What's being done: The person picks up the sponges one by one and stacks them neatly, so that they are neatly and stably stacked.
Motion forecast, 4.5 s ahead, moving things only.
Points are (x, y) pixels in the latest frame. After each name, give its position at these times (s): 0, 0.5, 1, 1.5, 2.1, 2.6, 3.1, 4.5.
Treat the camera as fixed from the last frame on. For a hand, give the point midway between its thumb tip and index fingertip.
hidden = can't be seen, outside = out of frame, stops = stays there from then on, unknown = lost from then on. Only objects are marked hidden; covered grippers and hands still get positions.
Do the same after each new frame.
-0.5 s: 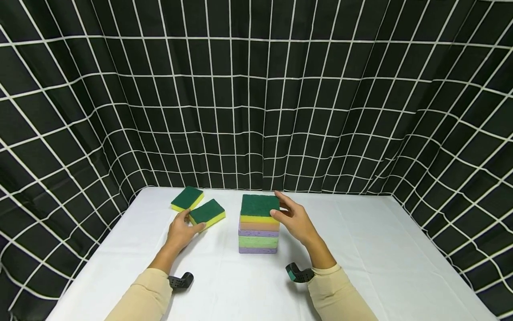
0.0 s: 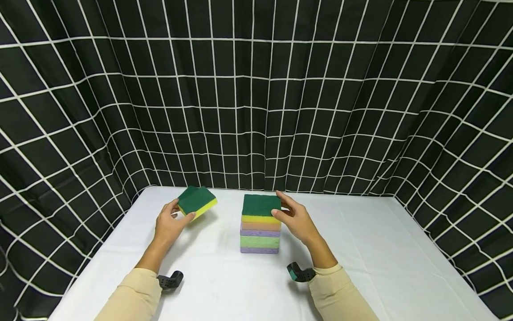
green and yellow sponge: (197, 202) (192, 192) (197, 185) (204, 181) (222, 179) (241, 183) (255, 191) (262, 200)
left hand: (190, 206) (184, 196) (186, 189) (193, 184) (211, 182) (230, 184) (244, 190) (253, 195)

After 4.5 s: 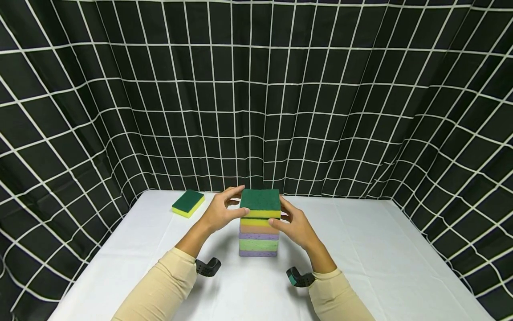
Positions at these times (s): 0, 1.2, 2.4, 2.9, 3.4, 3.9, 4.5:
left hand: (251, 198) (251, 197) (219, 181) (185, 174) (171, 186) (174, 198) (183, 205)
right hand: (277, 206) (279, 192) (276, 196) stops

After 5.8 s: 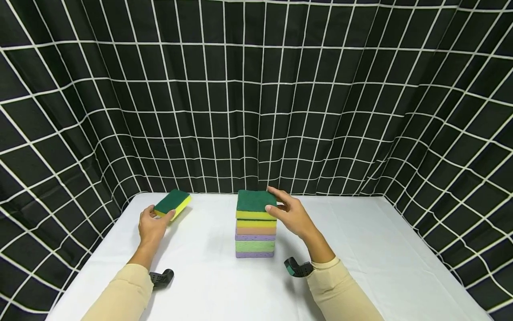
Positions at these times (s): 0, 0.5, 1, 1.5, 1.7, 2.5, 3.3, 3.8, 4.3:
green and yellow sponge: (172, 204) (165, 195) (168, 181) (174, 173) (181, 172) (215, 174) (246, 182) (255, 190) (258, 195)
left hand: (167, 208) (158, 198) (160, 186) (165, 179) (171, 177) (203, 176) (231, 181) (242, 187) (246, 190)

